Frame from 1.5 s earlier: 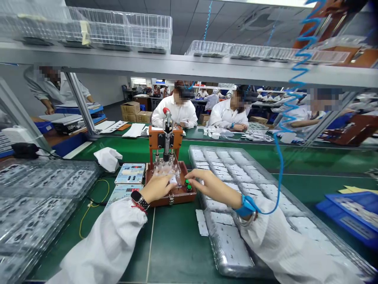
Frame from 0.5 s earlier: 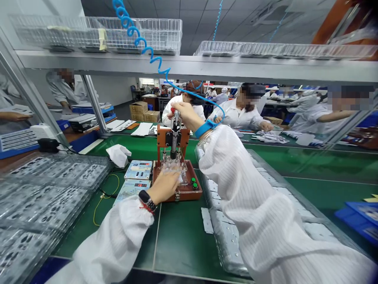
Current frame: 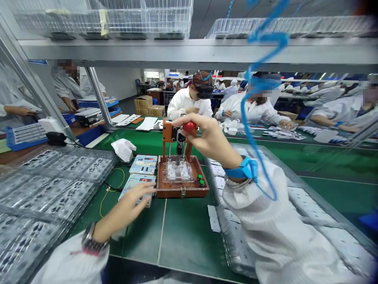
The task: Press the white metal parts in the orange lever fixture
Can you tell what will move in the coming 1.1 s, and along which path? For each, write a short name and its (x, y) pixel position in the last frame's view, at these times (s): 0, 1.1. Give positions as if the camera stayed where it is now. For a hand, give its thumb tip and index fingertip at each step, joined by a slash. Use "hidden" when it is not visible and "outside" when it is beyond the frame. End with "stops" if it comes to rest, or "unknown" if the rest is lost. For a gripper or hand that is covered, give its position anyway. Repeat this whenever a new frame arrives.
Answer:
red-handled fixture lever: (189, 127) (185, 143)
left hand: (150, 197)/(157, 192) (139, 198)/(146, 170)
right hand: (182, 132)/(174, 128) (181, 144)/(177, 150)

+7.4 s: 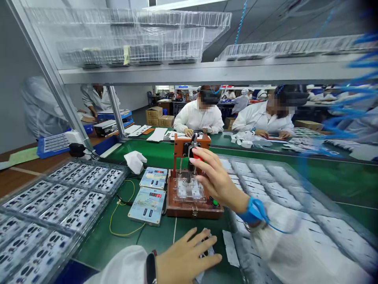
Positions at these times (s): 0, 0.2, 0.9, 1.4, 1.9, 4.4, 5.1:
red-handled fixture lever: (197, 154) (197, 157) (193, 119) stops
white metal plate: hidden hidden hidden hidden hidden (180, 207) (176, 190)
white metal plate: hidden hidden hidden hidden hidden (205, 238) (209, 210)
right hand: (199, 174)/(193, 160) (196, 166)/(189, 166) (201, 177)/(198, 177) (190, 195)/(187, 185) (179, 197)/(177, 185) (211, 274)/(206, 252) (204, 222)/(202, 198)

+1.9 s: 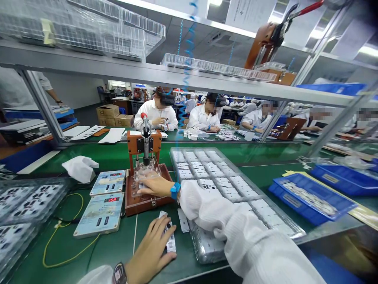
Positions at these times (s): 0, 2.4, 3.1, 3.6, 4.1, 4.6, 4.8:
white metal plate: hidden (138, 201) (134, 187) (141, 185) (141, 184) stops
white metal plate: hidden (164, 220) (165, 195) (155, 181) stops
left hand: (173, 252)/(178, 228) (143, 208)/(140, 189) (135, 189)/(137, 180) (142, 188)/(141, 179) (145, 188)/(141, 183) (135, 185)/(141, 178) (131, 182)/(138, 176)
right hand: (138, 193)/(135, 182) (169, 247)/(165, 232) (161, 207)/(159, 187) (154, 189)/(149, 174) (152, 187)/(152, 175) (161, 181)/(158, 178) (162, 175)/(158, 174)

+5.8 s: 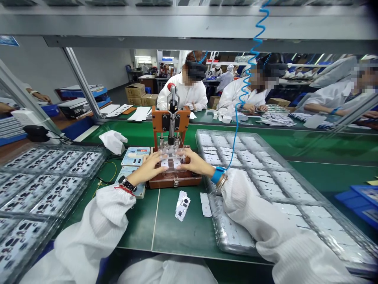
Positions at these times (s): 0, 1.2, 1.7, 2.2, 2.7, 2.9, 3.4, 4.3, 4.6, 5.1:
red-handled fixture lever: (170, 86) (170, 87) (170, 86) (171, 86) (170, 85) (170, 84) (172, 70) (176, 127) stops
left hand: (167, 167)/(169, 157) (173, 162)/(172, 151) (172, 158)/(172, 153) (170, 157)/(170, 150) (165, 164)/(169, 158) (165, 164)/(169, 158) (160, 162)/(161, 150) (140, 183)/(139, 157) (132, 188)/(136, 161) (132, 189)/(138, 162)
right hand: (176, 168)/(173, 156) (176, 85)/(175, 88) (174, 80)/(172, 88) (175, 79)/(172, 89) unknown

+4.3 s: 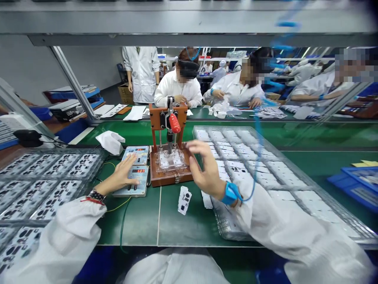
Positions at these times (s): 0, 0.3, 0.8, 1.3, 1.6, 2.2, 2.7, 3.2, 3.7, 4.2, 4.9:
white metal plate: (184, 203) (184, 203) (183, 202) (185, 194) (189, 208) (191, 204) (189, 201) (191, 201) (204, 202) stops
white metal plate: (182, 194) (182, 194) (182, 194) (182, 194) (182, 194) (185, 203) (183, 200) (182, 199) (197, 205) stops
left hand: (141, 181)/(139, 156) (134, 186)/(135, 160) (134, 188)/(138, 161) (147, 210)/(153, 187) (170, 223)/(178, 201) (191, 214)/(189, 181) (184, 212)/(184, 182) (181, 211)/(183, 185) (195, 216)/(194, 188) (213, 213)/(209, 189) (213, 216)/(206, 194)
right hand: (190, 159)/(183, 149) (186, 205)/(183, 189) (184, 206)/(177, 186) (190, 194)/(184, 191) (194, 214)/(184, 201) (193, 213)/(179, 193) (191, 213)/(178, 192) (191, 210)/(180, 189) (199, 176)/(194, 173) (198, 178)/(194, 175) (196, 181)/(192, 177)

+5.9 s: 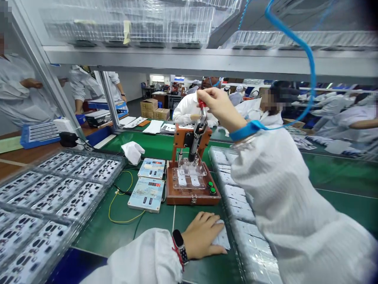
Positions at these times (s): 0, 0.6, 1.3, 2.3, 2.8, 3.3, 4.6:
red-handled fixture lever: (201, 103) (196, 109) stops
white metal plate: (223, 236) (223, 236) (223, 236) (223, 236) (223, 236) (223, 236) (196, 181)
white metal plate: (217, 238) (217, 238) (217, 238) (217, 238) hidden hidden (183, 180)
left hand: (233, 261)/(227, 228) (230, 260)/(227, 230) (223, 251)/(226, 228) (223, 249)/(226, 230) unknown
right hand: (197, 92)/(198, 97) (193, 185)/(190, 180) (181, 185)/(176, 176) (259, 173)/(264, 168) (281, 170)/(292, 173) (282, 171)/(284, 172) (196, 189)/(192, 172)

